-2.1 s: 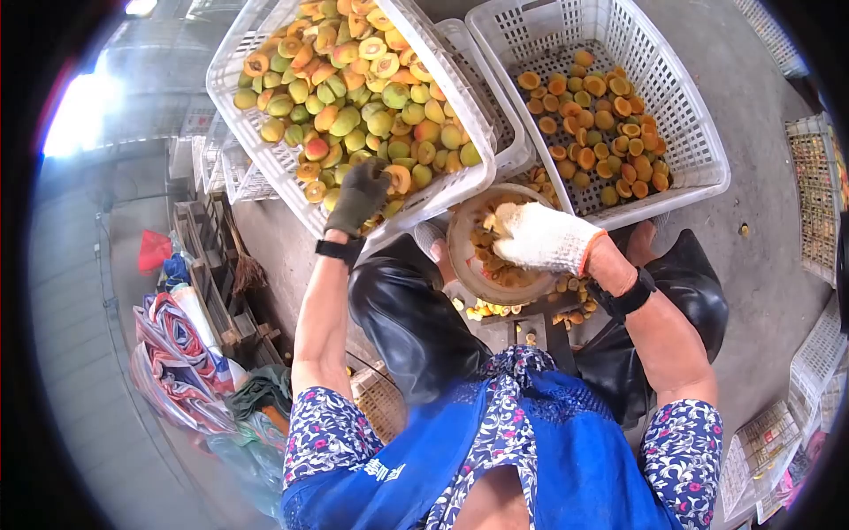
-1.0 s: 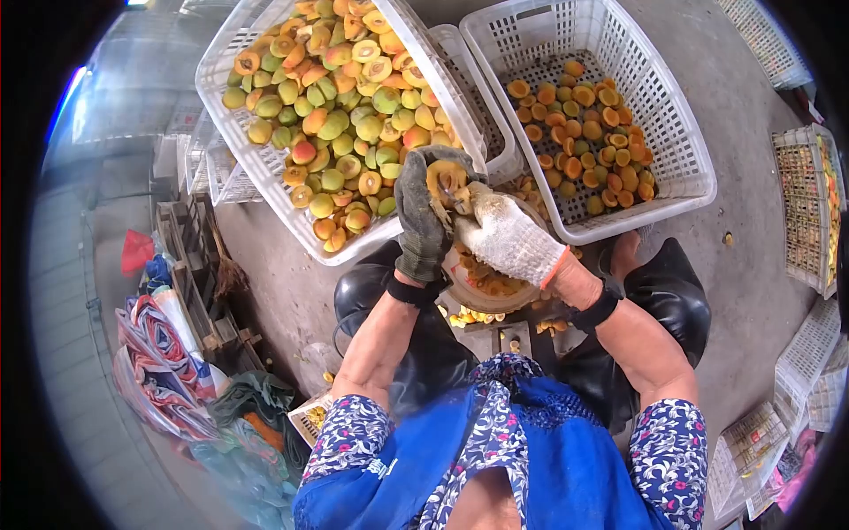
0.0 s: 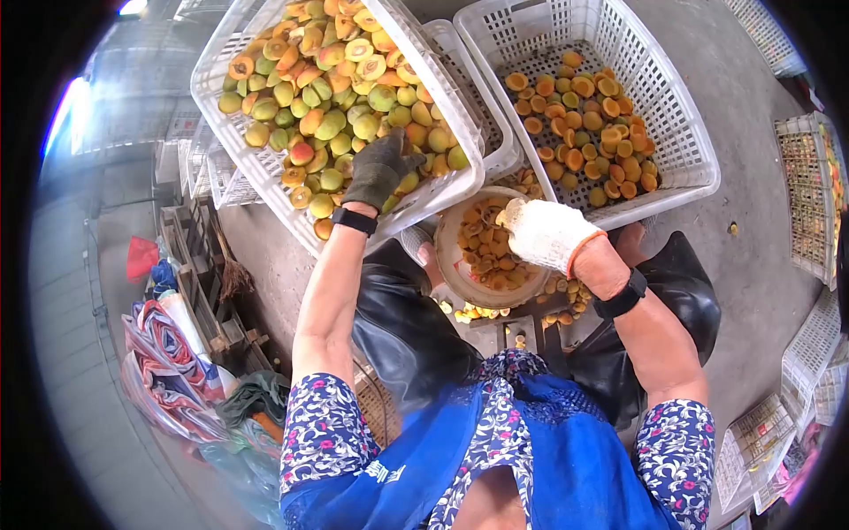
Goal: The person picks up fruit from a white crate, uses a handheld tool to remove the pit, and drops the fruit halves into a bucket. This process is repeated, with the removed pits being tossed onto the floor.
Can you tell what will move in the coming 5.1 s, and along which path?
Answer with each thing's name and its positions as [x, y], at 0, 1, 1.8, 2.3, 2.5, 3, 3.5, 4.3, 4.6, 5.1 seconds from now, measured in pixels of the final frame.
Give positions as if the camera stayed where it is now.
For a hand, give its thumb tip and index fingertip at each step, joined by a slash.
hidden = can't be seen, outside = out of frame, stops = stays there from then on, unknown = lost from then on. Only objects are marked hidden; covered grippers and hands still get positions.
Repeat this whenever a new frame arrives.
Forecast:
metal pitting tool: [504, 217] [457, 170] [458, 185] [453, 193] [455, 191] [455, 207] [453, 258] [492, 226] [466, 174] [459, 182]
green peach half: hidden [421, 165] [439, 168] [434, 172] [434, 172] [439, 186] [386, 201] hidden hidden hidden
yellow peach half: hidden hidden hidden hidden hidden hidden hidden hidden [417, 153] [445, 172]
left hand: [419, 158]/[402, 143] [395, 155]/[432, 149] [410, 162]/[446, 159] [405, 168]/[443, 154] [405, 168]/[443, 155] [400, 164]/[448, 168] [345, 176]/[379, 188] [461, 156]/[450, 137] [392, 146]/[418, 132] [425, 167]/[446, 143]
right hand: [514, 233]/[512, 229] [473, 213]/[463, 199] [478, 228]/[472, 215] [469, 234]/[467, 222] [469, 235]/[464, 219] [467, 246]/[467, 232] [476, 279]/[476, 275] [507, 249]/[506, 245] [487, 217]/[478, 204] [474, 228]/[466, 212]

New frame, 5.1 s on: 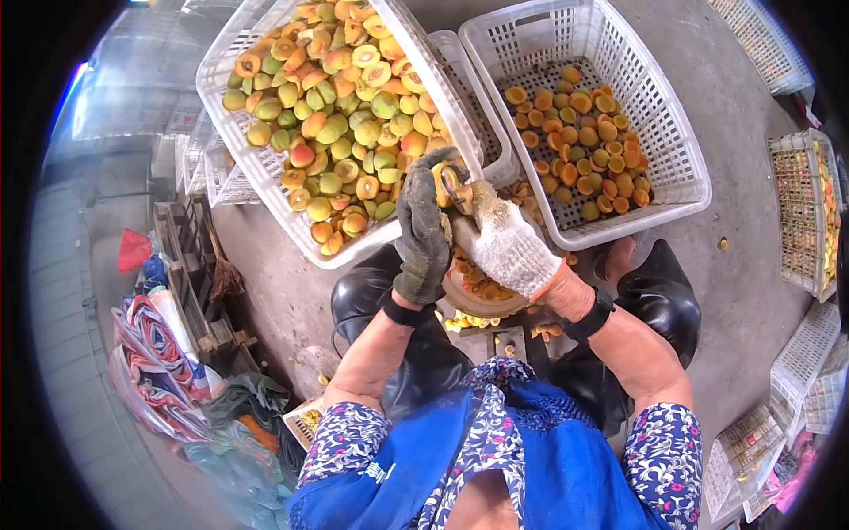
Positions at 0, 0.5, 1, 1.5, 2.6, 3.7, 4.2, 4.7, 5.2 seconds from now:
metal pitting tool: [459, 192] [463, 218] [513, 256] [494, 229] [452, 199] [455, 265] [494, 235] [460, 178] [452, 192]
yellow peach half: [447, 182] [447, 202] [376, 191] hidden hidden hidden hidden hidden hidden
yellow peach half: hidden hidden hidden hidden [430, 188] [400, 202] hidden hidden hidden
orange peach half: hidden hidden hidden hidden hidden hidden hidden [387, 147] [433, 183]
left hand: [429, 175]/[449, 154] [409, 165]/[463, 181] [342, 165]/[384, 161] [392, 182]/[395, 163] [391, 171]/[439, 162] [363, 174]/[401, 187] [419, 153]/[425, 136] [369, 152]/[385, 129] [412, 187]/[425, 156]
right hand: [471, 237]/[465, 222] [469, 248]/[468, 234] [513, 271]/[515, 264] [502, 249]/[505, 244] [459, 244]/[464, 228] [472, 285]/[474, 278] [499, 263]/[505, 250] [476, 225]/[472, 212] [468, 236]/[457, 217]

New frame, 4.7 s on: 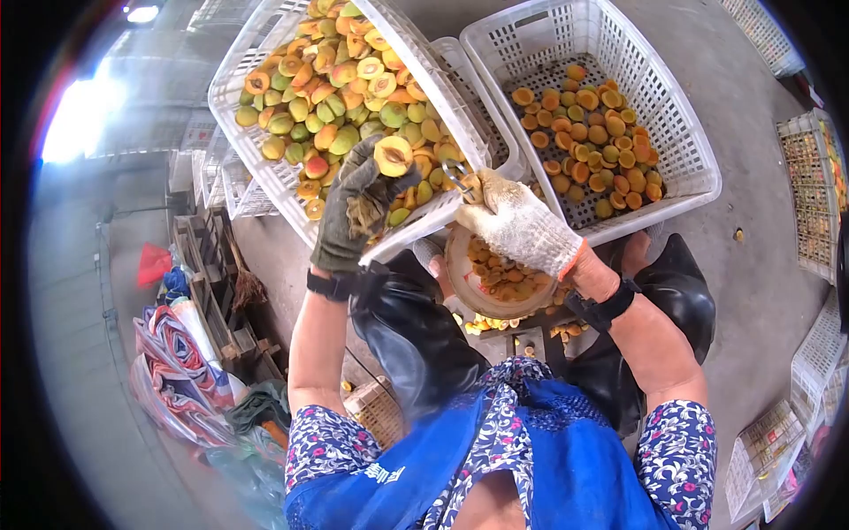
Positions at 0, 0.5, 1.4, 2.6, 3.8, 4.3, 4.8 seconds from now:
metal pitting tool: [464, 182] [458, 195] [456, 240] [449, 201] [451, 239] [514, 230] [502, 253]
orange peach half: [393, 155] [437, 187] [445, 216] hidden hidden hidden hidden
yellow peach half: hidden hidden hidden [420, 190] [435, 222] [454, 109] hidden
peach pit: hidden hidden hidden hidden hidden [497, 225] [480, 246]
left hand: [376, 161]/[390, 138] [416, 192]/[429, 162] [413, 181]/[451, 211] [423, 204]/[419, 171] [408, 174]/[440, 211] [374, 136]/[377, 113] [354, 182]/[352, 188]
right hand: [482, 226]/[478, 213] [476, 237]/[464, 219] [464, 273]/[470, 276] [466, 243]/[461, 225] [456, 261]/[453, 265] [524, 247]/[528, 242] [513, 268]/[515, 266]

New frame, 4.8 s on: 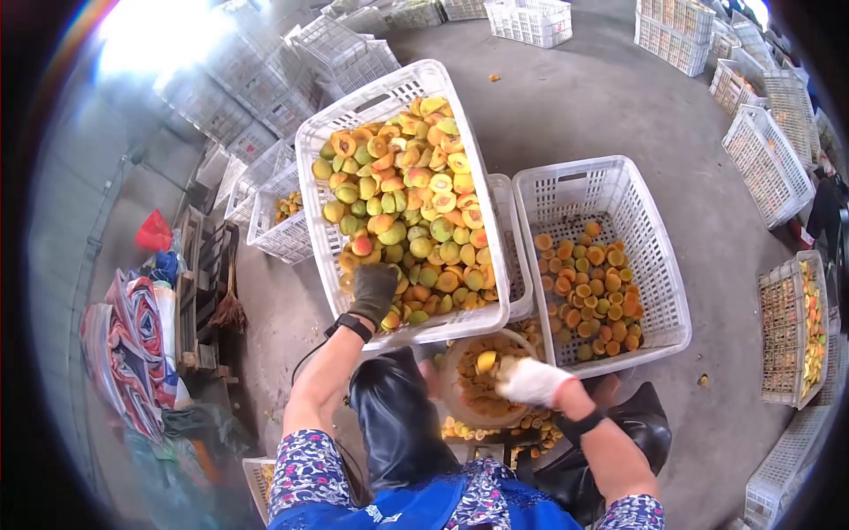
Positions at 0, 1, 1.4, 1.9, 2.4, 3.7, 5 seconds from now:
metal pitting tool: [501, 370] [503, 308] [507, 314] [503, 313] [484, 343] [481, 309] [480, 339]
yellow peach half: hidden [492, 299] [491, 294] [491, 299] [482, 326] hidden hidden
orange peach half: hidden hidden hidden hidden hidden [443, 276] [476, 322]
left hand: [391, 273]/[386, 277] [484, 292]/[492, 276] [479, 299]/[483, 270] [477, 292]/[485, 272] [472, 298]/[498, 322] [423, 267]/[447, 259] [460, 288]/[489, 315]
right hand: [507, 384]/[509, 383] [502, 337]/[502, 324] [496, 327]/[492, 323] [495, 333]/[493, 330] [480, 357]/[479, 362] [477, 340]/[481, 330] [474, 361]/[473, 368]

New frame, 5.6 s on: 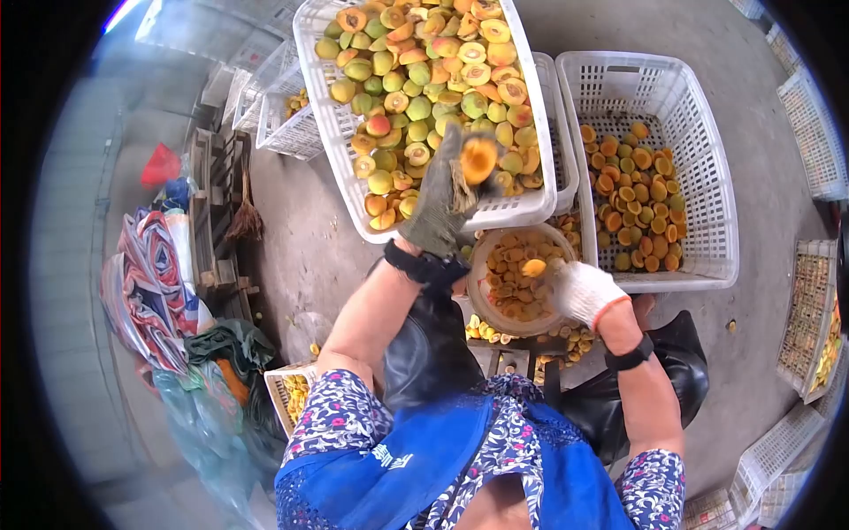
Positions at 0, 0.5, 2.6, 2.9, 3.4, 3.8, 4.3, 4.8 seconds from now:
metal pitting tool: [552, 272] [534, 281] [525, 290] [544, 265] [534, 271] [521, 222] [524, 226] [513, 262]
yellow peach half: hidden hidden hidden hidden [416, 169] [494, 205] [518, 209] [514, 243]
peach pit: [533, 268] [520, 278] hidden hidden hidden hidden hidden hidden
peach pit: hidden hidden [515, 276] [527, 262] [520, 269] hidden hidden hidden
left hand: [450, 127]/[488, 137] [450, 184]/[441, 168] [438, 152]/[477, 154] [402, 181]/[409, 159] [408, 172]/[417, 151] [494, 204]/[501, 175] [523, 206]/[530, 188] [517, 204]/[528, 242]
right hand: [546, 293]/[546, 282] [532, 294]/[537, 288] [535, 309]/[532, 298] [546, 282]/[550, 275] [531, 284]/[530, 276] [511, 263]/[514, 245] [524, 271]/[525, 255] [518, 290]/[507, 280]

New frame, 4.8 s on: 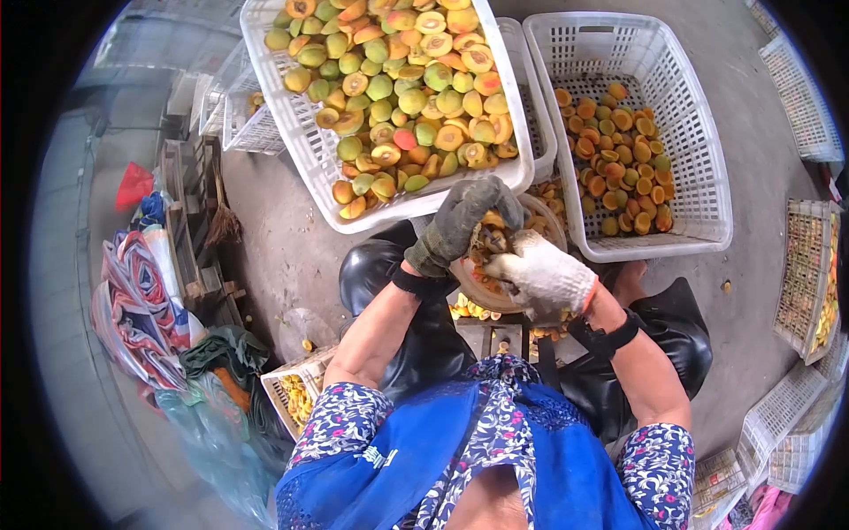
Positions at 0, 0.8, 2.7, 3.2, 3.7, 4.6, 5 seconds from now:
metal pitting tool: [492, 241] [507, 252] [507, 244] [540, 235] [517, 257] [504, 189] [515, 184]
orange peach half: hidden hidden [507, 220] [632, 153] hidden hidden hidden
orange peach half: hidden hidden hidden hidden hidden [478, 161] [503, 164]
peach pit: hidden hidden hidden [520, 230] [495, 228] hidden hidden
left hand: [489, 178]/[506, 218] [392, 156]/[389, 137] [490, 171]/[526, 220] [410, 120]/[410, 107] [366, 169]/[376, 154] [474, 178]/[469, 151] [503, 183]/[488, 151]
right hand: [500, 271]/[487, 261] [518, 274]/[520, 268] [505, 261]/[507, 267] [538, 257]/[540, 244] [520, 272]/[525, 266] [512, 233]/[510, 212] [516, 232]/[519, 218]

